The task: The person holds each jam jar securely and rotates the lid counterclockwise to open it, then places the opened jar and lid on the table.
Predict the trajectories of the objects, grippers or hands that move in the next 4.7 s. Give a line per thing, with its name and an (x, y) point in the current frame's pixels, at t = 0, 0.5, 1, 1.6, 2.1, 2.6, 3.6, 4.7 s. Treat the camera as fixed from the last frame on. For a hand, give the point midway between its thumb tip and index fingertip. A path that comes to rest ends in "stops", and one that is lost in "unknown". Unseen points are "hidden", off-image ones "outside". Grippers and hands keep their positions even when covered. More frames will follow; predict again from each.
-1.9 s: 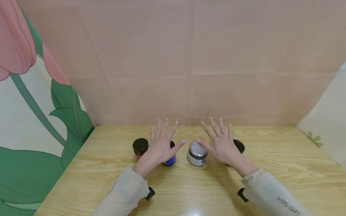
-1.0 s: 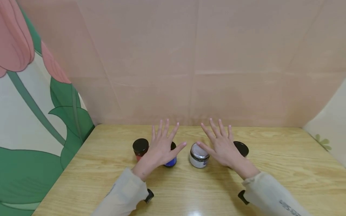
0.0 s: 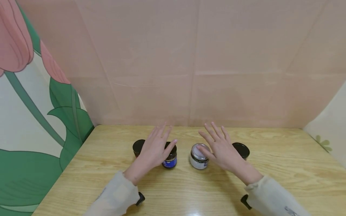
pink-labeled jam jar: (137, 155) (137, 155) (137, 155) (143, 157) (142, 156) (142, 156) (140, 154) (152, 165)
black lid of the pink-labeled jar: (139, 146) (139, 146) (139, 146) (141, 147) (141, 147) (141, 147) (138, 144) (153, 151)
left hand: (180, 133) (168, 136) (154, 142) (147, 148) (149, 152) (151, 156) (147, 154) (161, 165)
right hand: (205, 140) (209, 142) (212, 146) (212, 149) (212, 151) (212, 152) stops

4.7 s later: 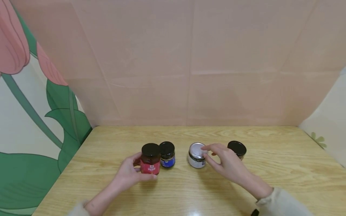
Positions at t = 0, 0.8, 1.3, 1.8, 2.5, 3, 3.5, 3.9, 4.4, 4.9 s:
pink-labeled jam jar: (150, 164) (176, 171) (183, 172) (186, 175) stops
black lid of the pink-labeled jar: (151, 151) (185, 161) (192, 162) (197, 165) stops
left hand: (160, 164) (184, 176) (191, 178) (194, 179) (194, 179) (195, 179) (194, 178) (195, 179) (194, 181) (193, 181)
right hand: (210, 153) (204, 157) (202, 163) (205, 167) (201, 166) (201, 163) (204, 168) (203, 169) (200, 169) (201, 167)

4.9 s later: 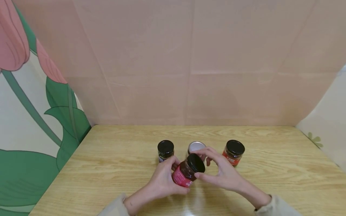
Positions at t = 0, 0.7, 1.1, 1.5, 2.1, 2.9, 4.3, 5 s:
pink-labeled jam jar: (184, 173) (170, 177) (159, 173) (148, 167) (139, 156) (139, 152) stops
black lid of the pink-labeled jar: (196, 163) (192, 166) (186, 170) (179, 179) (163, 185) (153, 186) (142, 185) (140, 184)
left hand: (192, 179) (178, 182) (168, 179) (158, 172) (149, 160) (148, 156) (149, 151) (149, 152)
right hand: (200, 165) (196, 166) (192, 172) (184, 179) (168, 186) (157, 187) (148, 188) (145, 186)

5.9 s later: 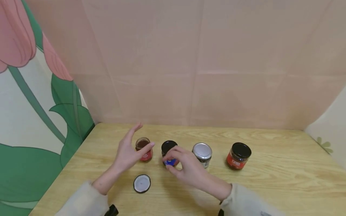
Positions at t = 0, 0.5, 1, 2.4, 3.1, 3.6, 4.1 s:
black lid of the blue-labeled jar: (169, 146) (169, 146) (169, 146) (169, 148) (170, 148) (173, 146) (177, 148)
left hand: (153, 133) (164, 140) (173, 147) (179, 158) (180, 157) (182, 156) (184, 159)
right hand: (172, 165) (182, 157) (189, 156) (192, 156) (195, 153) (192, 150) (189, 151)

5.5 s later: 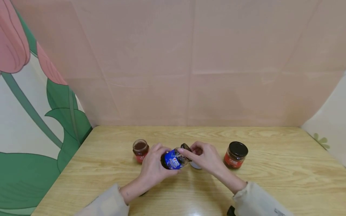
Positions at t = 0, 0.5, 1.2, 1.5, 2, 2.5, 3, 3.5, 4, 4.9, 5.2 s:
blue-labeled jam jar: (173, 160) (173, 159) (172, 160) (173, 160) (172, 160) (171, 158) (171, 155) (171, 152) stops
black lid of the blue-labeled jar: (186, 150) (185, 151) (185, 151) (186, 154) (185, 153) (185, 151) (189, 150) (189, 155) (189, 159) (185, 174) (182, 176)
left hand: (183, 162) (182, 163) (182, 163) (182, 164) (182, 164) (180, 162) (179, 159) (178, 156) stops
right hand: (191, 152) (189, 152) (190, 146) (193, 152) (192, 154) (191, 152) (194, 151) (193, 156) (193, 160) (189, 176) (187, 178)

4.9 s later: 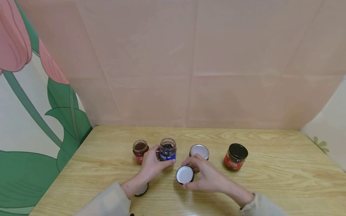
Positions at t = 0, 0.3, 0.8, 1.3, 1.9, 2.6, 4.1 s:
black lid of the blue-labeled jar: (185, 175) (182, 177) (178, 184) (172, 185) stops
left hand: (177, 154) (177, 155) (177, 155) (177, 156) (176, 156) (177, 155) (182, 144)
right hand: (189, 177) (186, 179) (183, 185) (177, 187) (175, 187) (175, 188) (188, 179)

